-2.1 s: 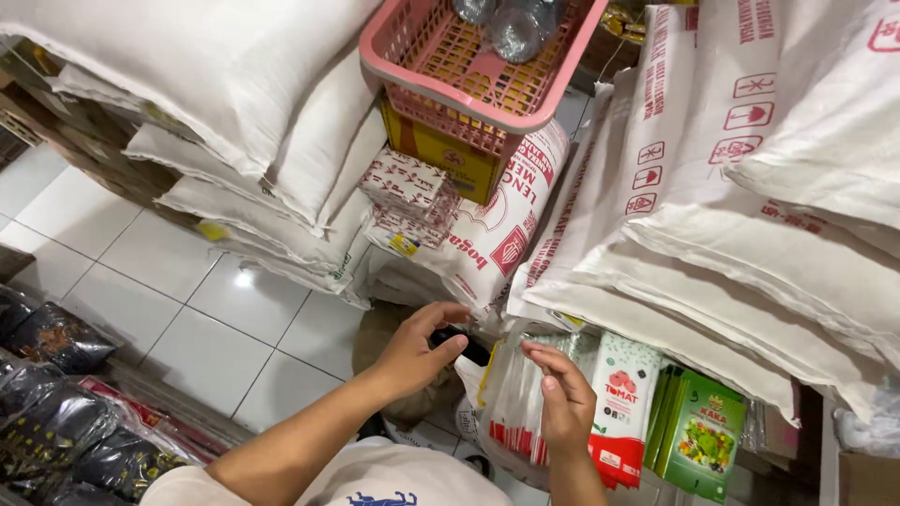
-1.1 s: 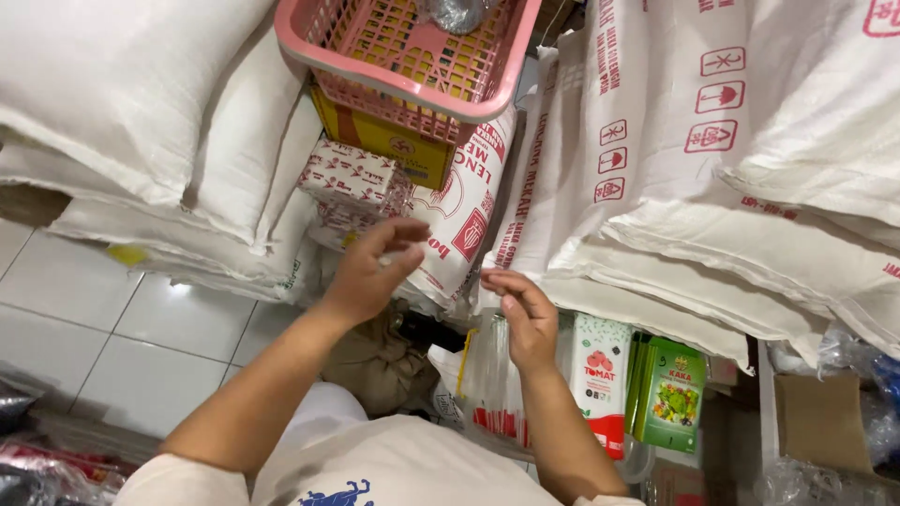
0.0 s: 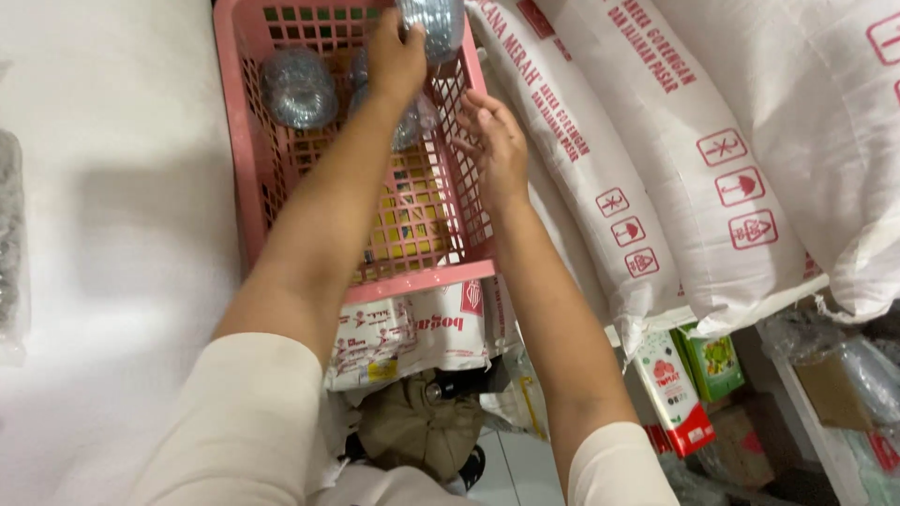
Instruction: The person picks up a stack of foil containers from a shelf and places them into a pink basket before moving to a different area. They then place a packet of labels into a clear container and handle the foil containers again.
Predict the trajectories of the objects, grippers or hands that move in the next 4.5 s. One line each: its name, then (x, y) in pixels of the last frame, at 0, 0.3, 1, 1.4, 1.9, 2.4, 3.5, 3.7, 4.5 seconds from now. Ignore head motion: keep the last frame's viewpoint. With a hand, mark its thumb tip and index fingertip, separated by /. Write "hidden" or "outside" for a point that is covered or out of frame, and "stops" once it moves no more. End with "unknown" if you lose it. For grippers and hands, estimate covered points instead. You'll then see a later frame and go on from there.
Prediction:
wrapped stack of foil cups: (432, 25) (488, 66) (431, 434) (457, 449) (523, 490) outside outside outside outside
left hand: (421, 28)/(409, 16) (438, 48)/(443, 50) (403, 476)/(399, 387) (434, 480)/(437, 398) outside/(511, 451) outside outside outside outside
right hand: (487, 113)/(472, 94) (553, 123)/(532, 83) (530, 428)/(456, 353) (508, 414)/(476, 390) outside outside/(601, 489) outside outside outside

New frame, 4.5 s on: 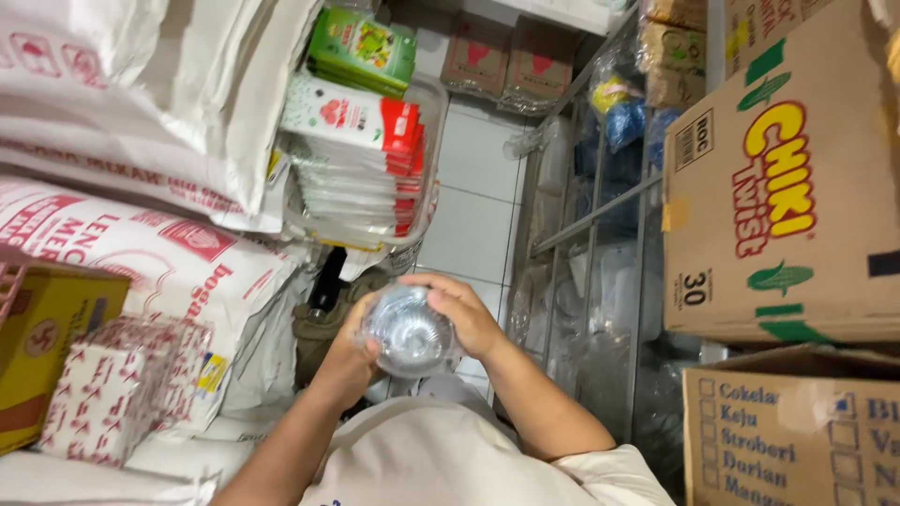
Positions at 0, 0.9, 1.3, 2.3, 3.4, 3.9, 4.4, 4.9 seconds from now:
wrapped stack of foil cups: (409, 330) (498, 215) (470, 188) (496, 0) outside outside outside outside
left hand: (373, 334)/(389, 293) (461, 201)/(483, 188) (444, 168)/(459, 161) outside outside outside outside outside
right hand: (430, 294)/(404, 281) (543, 181)/(520, 160) (513, 147)/(483, 141) outside outside outside outside outside

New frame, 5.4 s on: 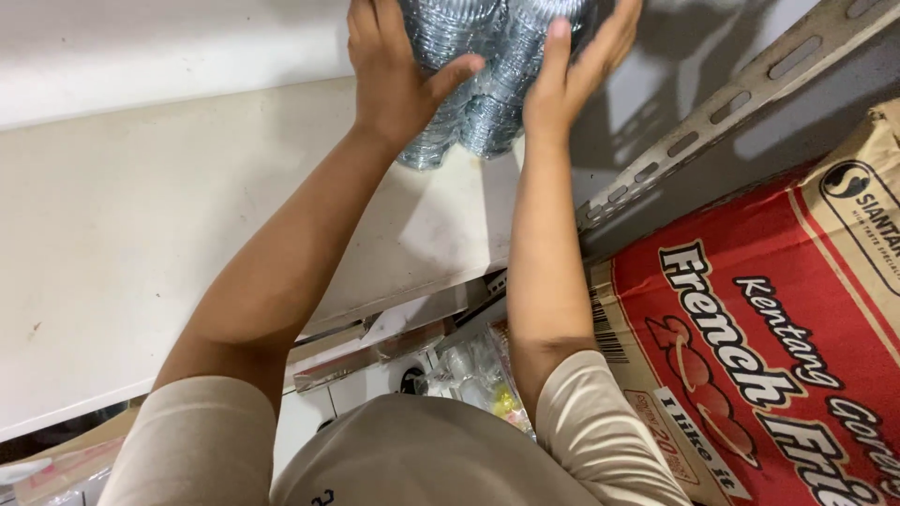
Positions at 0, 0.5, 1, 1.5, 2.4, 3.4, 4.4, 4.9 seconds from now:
wrapped stack of foil cups: (541, 28) (507, 20) (507, 20) hidden hidden hidden hidden hidden
left hand: (483, 64)/outside (317, 284)/(280, 218) (142, 484)/(86, 457) outside outside outside outside unknown
right hand: (561, 26)/outside (467, 246)/(469, 188) (353, 335)/(329, 311) (268, 427)/(234, 429) outside outside outside unknown

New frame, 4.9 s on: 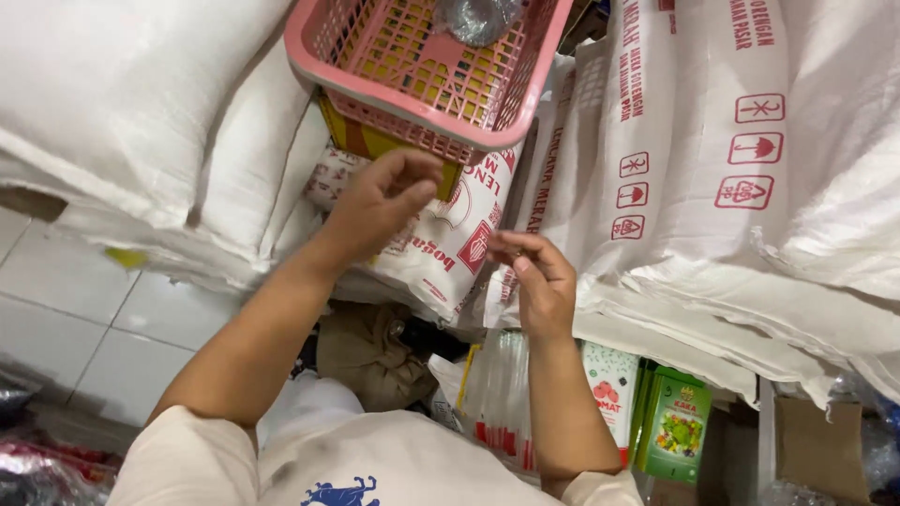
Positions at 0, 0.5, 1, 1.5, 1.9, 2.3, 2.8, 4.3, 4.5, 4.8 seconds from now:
wrapped stack of foil cups: (478, 15) outside outside (565, 116) (489, 355) (465, 413) (438, 426) (451, 377) (474, 397) (552, 428)
left hand: (430, 189)/(436, 171) outside outside (536, 59)/(530, 54) (455, 323)/(488, 305) (443, 390)/(469, 372) (415, 408)/(446, 388) (425, 387)/(447, 373) (451, 398)/(473, 379) (534, 450)/(539, 427)
right hand: (521, 258)/(508, 238) outside/(544, 1) outside/(516, 12) (642, 122)/(614, 92) (556, 368)/(555, 330) (537, 435)/(513, 382) (490, 464)/(489, 391) (404, 405)/(422, 376) (529, 424)/(525, 383) (559, 480)/(574, 448)

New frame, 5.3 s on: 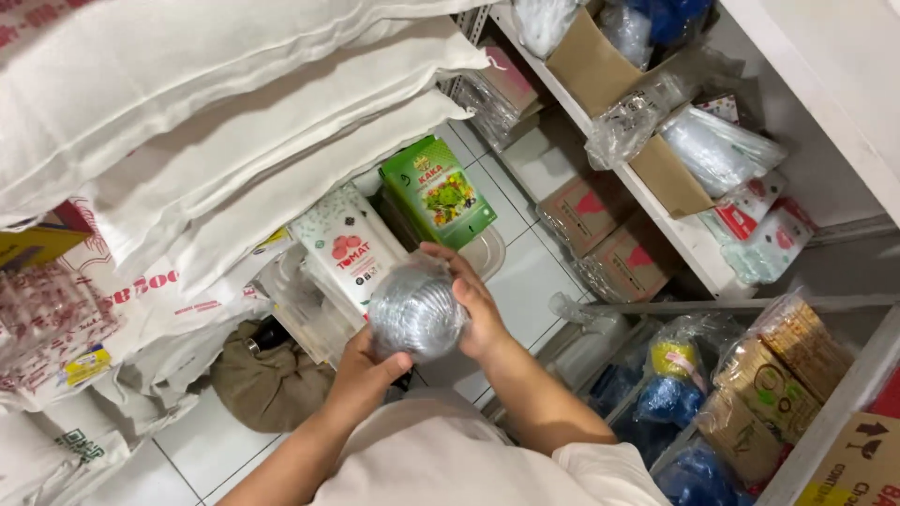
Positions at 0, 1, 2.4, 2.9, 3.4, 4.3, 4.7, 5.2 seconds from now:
wrapped stack of foil cups: (418, 311) (482, 322) outside outside outside outside hidden hidden
left hand: (409, 355)/(406, 322) (424, 319)/(442, 286) outside outside outside (787, 116)/(802, 87) (658, 127)/(656, 99) (518, 185)/(508, 163)
right hand: (461, 283)/(426, 244) (498, 288)/(476, 252) outside outside unknown

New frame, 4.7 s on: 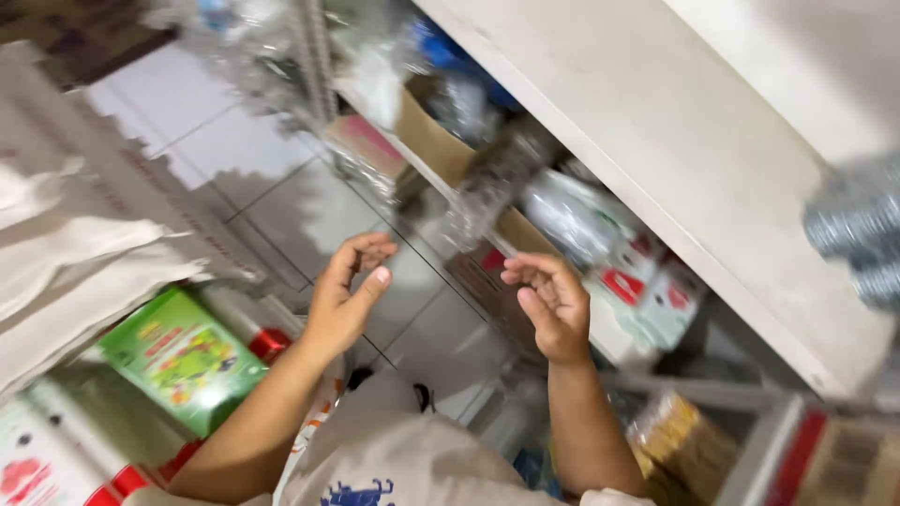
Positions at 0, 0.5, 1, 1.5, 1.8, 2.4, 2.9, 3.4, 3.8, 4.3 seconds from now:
left hand: (387, 275)/(385, 239) (165, 401)/(164, 366) outside outside outside outside outside outside outside outside
right hand: (526, 292)/(525, 260) (311, 334)/(288, 309) (191, 426)/(173, 412) (184, 440)/(165, 436) (194, 459)/(172, 454) outside outside outside outside unknown

